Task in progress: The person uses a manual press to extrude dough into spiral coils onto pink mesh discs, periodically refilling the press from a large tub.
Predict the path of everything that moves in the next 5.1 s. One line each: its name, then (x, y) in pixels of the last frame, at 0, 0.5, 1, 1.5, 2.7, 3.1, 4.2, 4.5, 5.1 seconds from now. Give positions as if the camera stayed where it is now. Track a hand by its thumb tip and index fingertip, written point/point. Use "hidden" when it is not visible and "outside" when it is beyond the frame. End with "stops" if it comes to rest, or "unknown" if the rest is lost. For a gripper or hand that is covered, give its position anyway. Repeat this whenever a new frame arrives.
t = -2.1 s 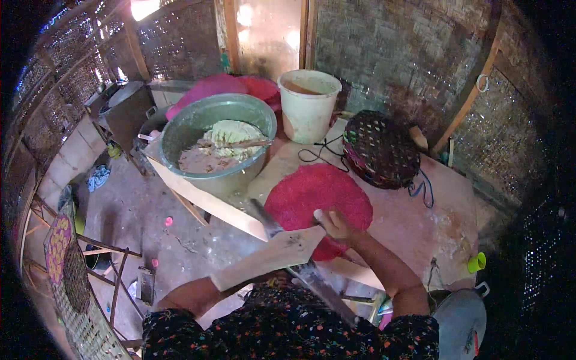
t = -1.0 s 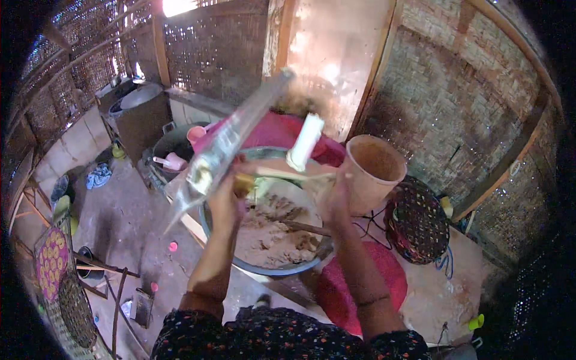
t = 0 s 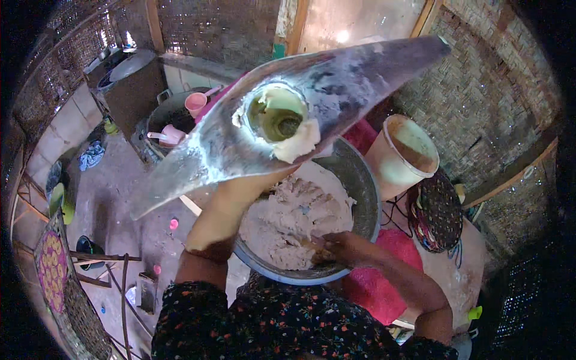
dark wooden press with brass barrel: (275, 113) (306, 133) (312, 116) (326, 132) (273, 77) (277, 84) (410, 315) (429, 326) (408, 304)
light wooden plunger with white piston: (324, 149) (215, 118) (228, 129) (244, 129) (252, 135) (341, 234) (437, 303) (456, 313) (423, 296)
wooden dough spatula: (311, 243) (399, 184) (388, 160) (396, 158) (333, 208) (343, 214) (364, 228) stops
left hand: (305, 139)/(304, 110) (294, 112)/(304, 97) (323, 133)/(331, 106) (324, 133)/(329, 106) (285, 89)/(280, 69) (292, 80)/(291, 93) (410, 337)/(414, 320) (458, 270)/(471, 254) (384, 247)/(403, 252)
right hand: (324, 254)/(322, 245) (436, 210)/(421, 194) (437, 215)/(429, 182) (421, 206)/(411, 176) (355, 226)/(349, 211) (371, 206)/(329, 212) (443, 324)/(435, 306) (447, 314)/(423, 321) (436, 307)/(420, 314)

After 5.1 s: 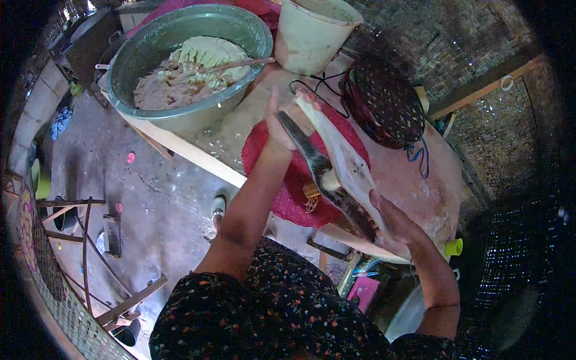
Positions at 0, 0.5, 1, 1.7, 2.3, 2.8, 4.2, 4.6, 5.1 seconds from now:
dark wooden press with brass barrel: (326, 180) (331, 181) (325, 183) (351, 176) (356, 178) (341, 168) (379, 166) (361, 157) (367, 137)
light wooden plunger with white piston: (349, 169) (357, 170) (344, 174) (371, 169) (379, 171) (360, 168) (395, 163) (376, 154) (381, 131)
left hand: (274, 91)/(299, 94) (271, 83)/(302, 87) (270, 97)/(294, 104) (310, 94)/(332, 102) (311, 88)/(334, 97) (298, 94)/(320, 103) (335, 92)/(350, 101) (326, 83)/(340, 94) (327, 65)/(343, 76)
right hand: (376, 191)/(358, 209) (385, 197)/(367, 222) (368, 199)/(359, 221) (392, 191)/(377, 212) (399, 192)/(385, 215) (380, 188)/(370, 210) (416, 173)/(413, 203) (396, 167)/(386, 190) (405, 143)/(394, 164)

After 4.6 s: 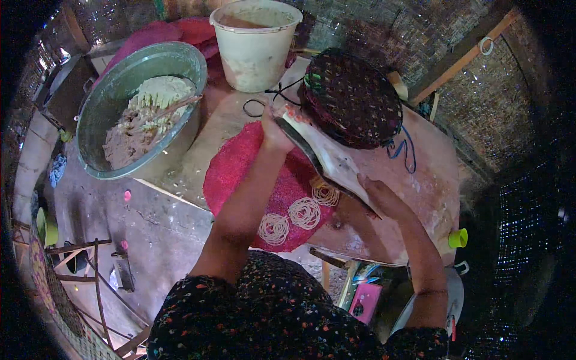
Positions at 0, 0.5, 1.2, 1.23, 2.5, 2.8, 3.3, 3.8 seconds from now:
dark wooden press with brass barrel: (322, 171) (326, 147) (332, 151) (332, 151) (259, 228) (115, 83) (70, 89) (67, 48)
light wooden plunger with white piston: (338, 164) (341, 137) (346, 140) (346, 139) (124, 179) (110, 61) (180, 39) (81, 61)
wooden dough spatula: (175, 106) (175, 106) (175, 106) (175, 106) (175, 106) (175, 106) (175, 106) (141, 122)
left hand: (271, 99)/(287, 107) (271, 79)/(289, 87) (273, 84)/(287, 93) (273, 84)/(287, 92) (232, 235)/(243, 211) (110, 116)/(119, 104) (75, 87)/(85, 77) (76, 44)/(77, 42)
right hand: (363, 174)/(360, 200) (369, 145)/(365, 168) (372, 147)/(377, 167) (372, 146)/(378, 165) (165, 193)/(138, 134) unknown

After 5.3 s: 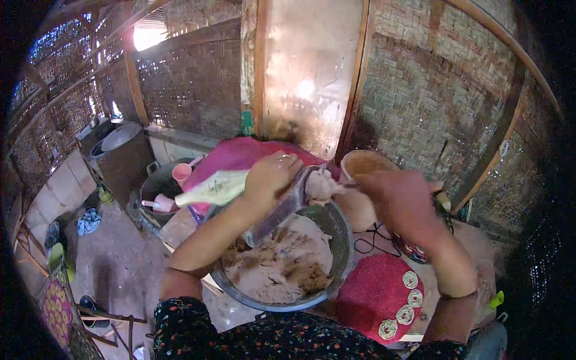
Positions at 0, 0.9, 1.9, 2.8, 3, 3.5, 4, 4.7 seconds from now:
dark wooden press with brass barrel: (297, 191) (276, 180) (246, 168) (208, 140) (241, 161) (367, 277) (395, 329) hidden
light wooden plunger with white piston: (219, 187) (207, 198) (190, 212) (282, 234) (330, 242) (432, 255) (409, 317) hidden
wooden dough spatula: (347, 187) (310, 191) (307, 183) (303, 244) stops
left hand: (296, 194)/(302, 164) (280, 192)/(280, 168) (257, 181)/(254, 161) (214, 137)/(220, 142) (260, 176)/(263, 167) (381, 298)/(380, 273) (411, 339)/(409, 327) (361, 354)/(363, 350)
right hand: (370, 197)/(361, 183) (356, 222)/(348, 198) (357, 217)/(351, 196) (316, 216)/(281, 230) (358, 238)/(323, 256) (435, 294)/(442, 245) (428, 328)/(413, 323) unknown

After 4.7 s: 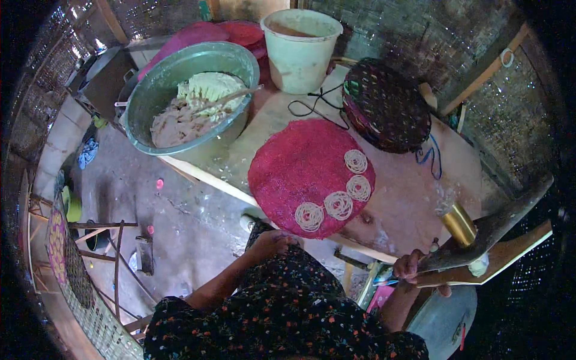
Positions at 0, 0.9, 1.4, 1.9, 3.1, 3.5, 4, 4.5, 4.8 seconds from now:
dark wooden press with brass barrel: hidden hidden (363, 252) (342, 211) (330, 198) (308, 194) (353, 202) (307, 193) (290, 188)
light wooden plunger with white piston: hidden hidden (414, 236) (367, 200) (346, 188) (331, 184) (379, 192) (327, 179) (306, 176)
pink mesh disc: (311, 178) (325, 184) stops
left hand: (285, 245)/(288, 241) (342, 252)/(348, 256) (376, 103)/(433, 114) (318, 125)/(340, 130) (294, 118)/(307, 126) (257, 110)/(271, 116) (292, 117)/(317, 120) (258, 113)/(281, 115) (237, 116)/(247, 119)

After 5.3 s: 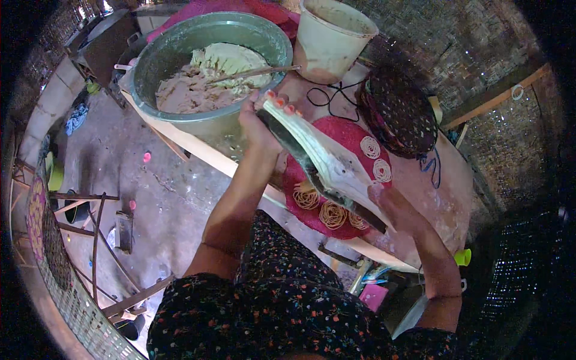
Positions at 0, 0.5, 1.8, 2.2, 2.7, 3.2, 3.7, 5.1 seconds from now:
dark wooden press with brass barrel: (317, 180) (333, 178) (367, 180) (371, 180) (375, 169) (368, 173) (372, 157) (377, 146)
light wooden plunger with white piston: (337, 169) (355, 167) (393, 175) (385, 171) (391, 163) (381, 168) (385, 150) (391, 140)
left hand: (262, 93)/(268, 99) (286, 98)/(304, 103) (311, 86)/(348, 93) (335, 98)/(349, 109) (335, 85)/(349, 100) (331, 98)/(341, 110) (329, 79)/(345, 94) (339, 70)/(351, 79)
right hand: (374, 188)/(367, 209) (378, 199)/(371, 194) (408, 211)/(391, 203) (400, 187)/(387, 211) (408, 185)/(400, 209) (397, 185)/(390, 206) (407, 166)/(398, 191) (410, 154)/(398, 178)

